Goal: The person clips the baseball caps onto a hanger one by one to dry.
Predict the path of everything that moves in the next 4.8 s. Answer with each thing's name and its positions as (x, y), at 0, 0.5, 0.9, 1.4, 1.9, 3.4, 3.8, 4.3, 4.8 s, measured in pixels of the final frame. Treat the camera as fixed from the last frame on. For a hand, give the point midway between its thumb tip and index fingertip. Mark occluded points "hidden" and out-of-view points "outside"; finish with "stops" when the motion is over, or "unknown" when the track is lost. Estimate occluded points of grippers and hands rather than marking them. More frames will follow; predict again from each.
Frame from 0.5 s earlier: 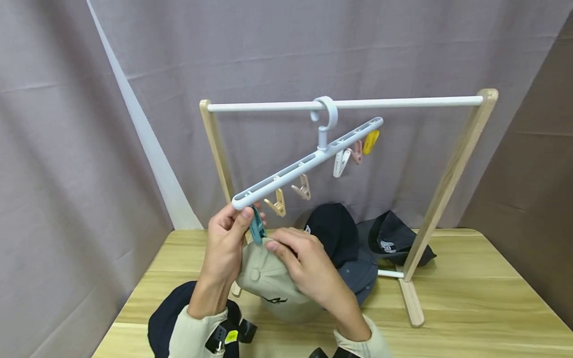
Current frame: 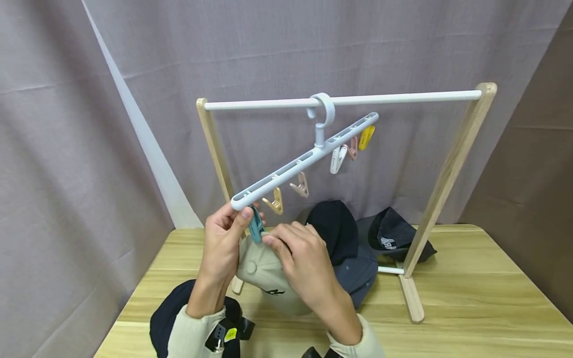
black cap with white R: (334, 227) (334, 227) (334, 227) (334, 227) (334, 227) (319, 233) (317, 236) (333, 232) (357, 233)
left hand: (266, 206) (262, 208) (264, 214) (261, 217) (247, 225) (363, 282) (374, 291) (374, 282) (350, 258)
right hand: (275, 241) (272, 242) (267, 243) (266, 245) (284, 241) (356, 231) (348, 237) (357, 210) (372, 202)

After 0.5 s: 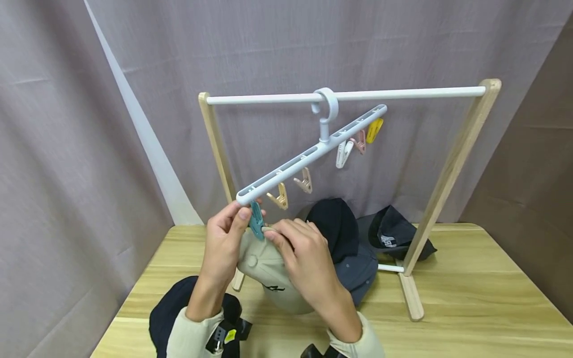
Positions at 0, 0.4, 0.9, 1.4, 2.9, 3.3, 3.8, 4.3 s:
black cap with white R: (334, 225) (334, 225) (334, 225) (334, 225) (326, 227) (324, 230) (339, 226) (363, 228)
left hand: (266, 203) (269, 209) (266, 212) (251, 220) (365, 277) (376, 286) (378, 277) (353, 252)
right hand: (276, 237) (272, 237) (271, 239) (289, 235) (363, 225) (355, 231) (363, 205) (378, 198)

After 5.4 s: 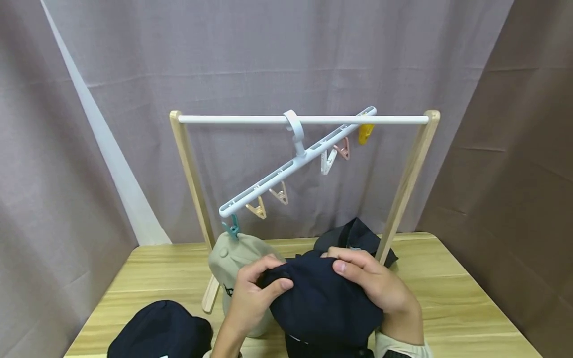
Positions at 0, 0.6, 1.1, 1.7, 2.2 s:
black cap with white R: (325, 302) (331, 308) (329, 313) (342, 300) (355, 299)
left hand: (301, 274) (318, 275) (322, 271) (330, 214) (330, 172)
right hand: (336, 268) (333, 268) (336, 283) (339, 268) (348, 267)

